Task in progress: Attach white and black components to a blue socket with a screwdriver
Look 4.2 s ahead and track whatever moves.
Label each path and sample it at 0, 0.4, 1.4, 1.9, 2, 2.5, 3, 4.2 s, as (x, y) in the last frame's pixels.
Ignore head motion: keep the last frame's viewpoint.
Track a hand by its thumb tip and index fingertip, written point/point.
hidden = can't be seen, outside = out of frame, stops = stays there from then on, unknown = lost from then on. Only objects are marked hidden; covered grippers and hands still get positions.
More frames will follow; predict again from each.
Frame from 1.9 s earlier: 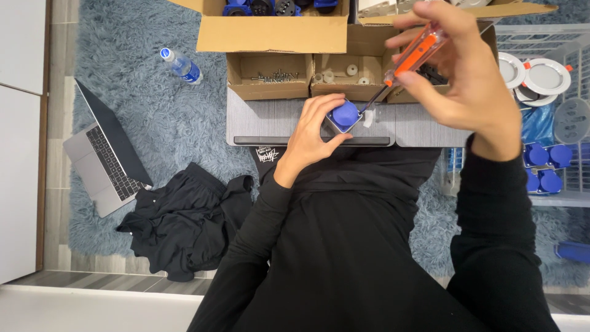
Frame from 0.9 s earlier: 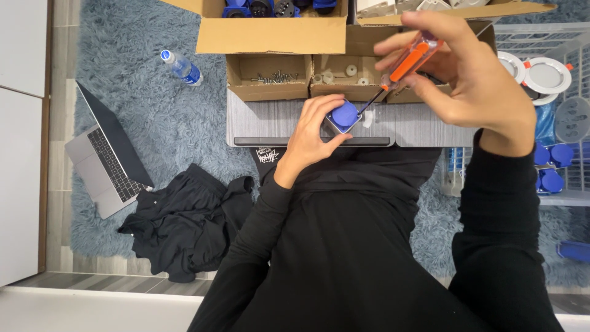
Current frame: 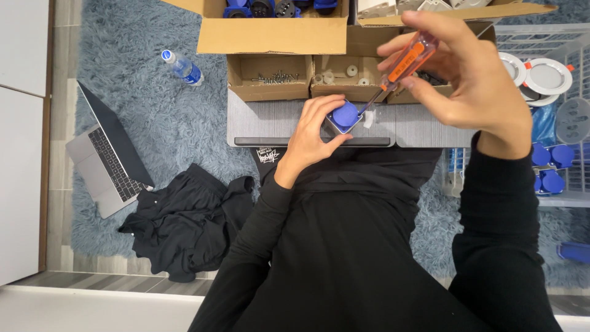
orange-handled screwdriver: (400, 71) (399, 72) (399, 72) (397, 71) (398, 70) (400, 73) (397, 70) (413, 37)
right hand: (402, 78)/(404, 21) (369, 71)/(408, 21) (365, 76)/(407, 25) (379, 79)/(398, 24) (374, 73)/(402, 27) (404, 79)/(401, 23) (373, 73)/(400, 23) (414, 27)/outside

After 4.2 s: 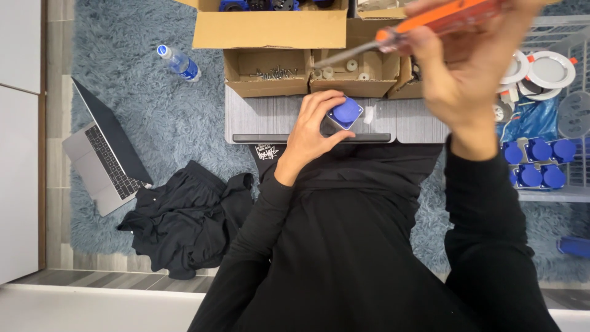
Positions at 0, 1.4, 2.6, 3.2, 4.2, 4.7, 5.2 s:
orange-handled screwdriver: (415, 30) (368, 45) (435, 81) (447, 83) (419, 75) (422, 74) (415, 85)
small metal screw: hidden (287, 53) (312, 97) (364, 118) stops
left hand: (355, 134)/(343, 100) (353, 129)/(343, 100) (309, 100)/(313, 91) (351, 128)/(351, 107) (353, 130)/(346, 100) stops
right hand: (416, 19)/outside (369, 47)/(400, 27) (451, 80)/(500, 55) (449, 87)/(502, 25) (422, 80)/(457, 26) (395, 81)/(451, 27) (422, 93)/(427, 35)

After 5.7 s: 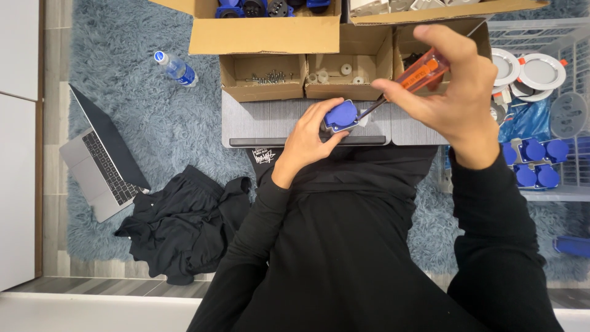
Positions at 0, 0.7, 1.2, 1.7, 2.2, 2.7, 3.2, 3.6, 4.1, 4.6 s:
orange-handled screwdriver: (407, 81) (402, 77) (400, 79) (402, 81) (402, 82) (405, 87) (401, 81) (403, 82) (429, 77) (448, 105)
right hand: (375, 84)/(424, 34) (379, 88)/(411, 31) (383, 83)/(406, 32) (373, 92)/(414, 39) (406, 95)/(410, 36) (373, 94)/(422, 44) (392, 92)/(410, 35) (366, 88)/(413, 38) (417, 77)/(452, 27) (476, 97)/(503, 85)

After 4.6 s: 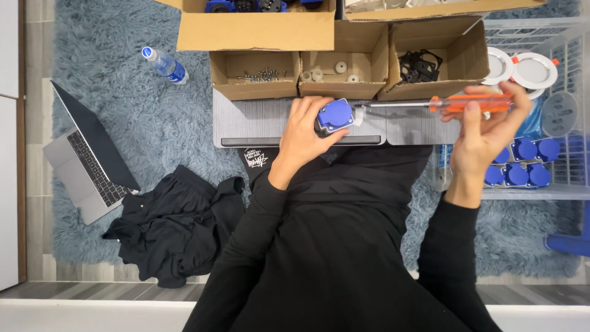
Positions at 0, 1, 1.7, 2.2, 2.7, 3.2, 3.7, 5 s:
orange-handled screwdriver: (444, 105) (376, 117) (375, 123) stops
left hand: (347, 133)/(331, 100) (340, 141)/(331, 107) (340, 142)/(329, 95) (334, 137)/(326, 94) (334, 143)/(329, 106) (333, 137)/(327, 98) (340, 143)/(330, 99) (334, 144)/(326, 108)
right hand: (472, 97)/(499, 85) (379, 123)/(386, 113) (343, 134)/(350, 99) (337, 140)/(348, 100) (344, 131)/(345, 94) (340, 142)/(346, 98) (344, 139)/(345, 106) (335, 133)/(335, 104)

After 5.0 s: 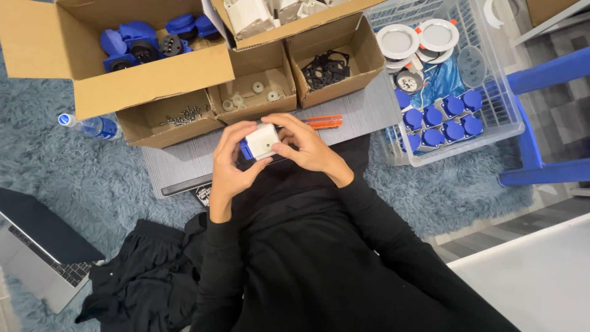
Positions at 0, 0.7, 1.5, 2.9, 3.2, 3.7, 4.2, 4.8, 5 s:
blue and white socket: (260, 142) (269, 141) (443, 82) (423, 114) stops
clear plastic bottle with blue label: (96, 127) (96, 127) (96, 127) (99, 139) (75, 158) (239, 232) (281, 225) (279, 213) (280, 211)
white and blue bottle cap: (65, 120) (65, 120) (65, 120) hidden (48, 152) hidden hidden (248, 222) (259, 221)
left hand: (274, 157)/(255, 126) (266, 159)/(243, 121) (263, 149)/(261, 131) (90, 136)/(80, 126) (53, 158)/(40, 143) (227, 260)/(217, 232) (264, 242)/(243, 230) (237, 238)/(250, 237) (261, 247)/(248, 220)
right hand: (274, 146)/(265, 119) (273, 164)/(282, 131) (425, 87)/(450, 70) unknown

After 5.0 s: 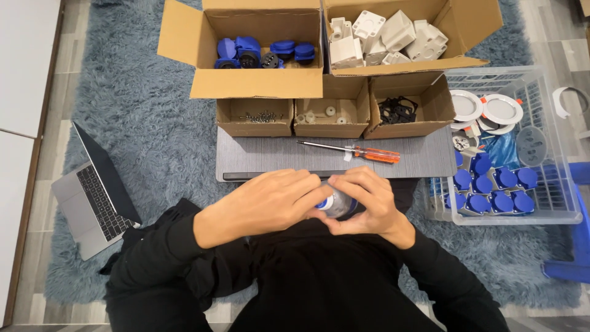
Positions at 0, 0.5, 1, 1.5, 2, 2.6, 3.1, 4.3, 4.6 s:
clear plastic bottle with blue label: (339, 203) (339, 197) (353, 187) (398, 213) hidden hidden (423, 238) (331, 193) (331, 194)
white and blue bottle cap: (324, 203) (318, 199) (287, 186) (275, 195) (275, 205) (274, 218) (263, 282) (314, 198) (314, 199)
left hand: (328, 219)/(321, 195) (315, 206)/(338, 204) (297, 200)/(302, 163) (282, 202)/(279, 175) (284, 206)/(281, 181) (281, 211)/(271, 199) (271, 267)/(268, 252) (300, 201)/(326, 201) (316, 213)/(326, 195)
right hand: (319, 212)/(329, 182) (321, 206)/(333, 178) (343, 217)/(369, 177) (459, 294)/(467, 259) unknown

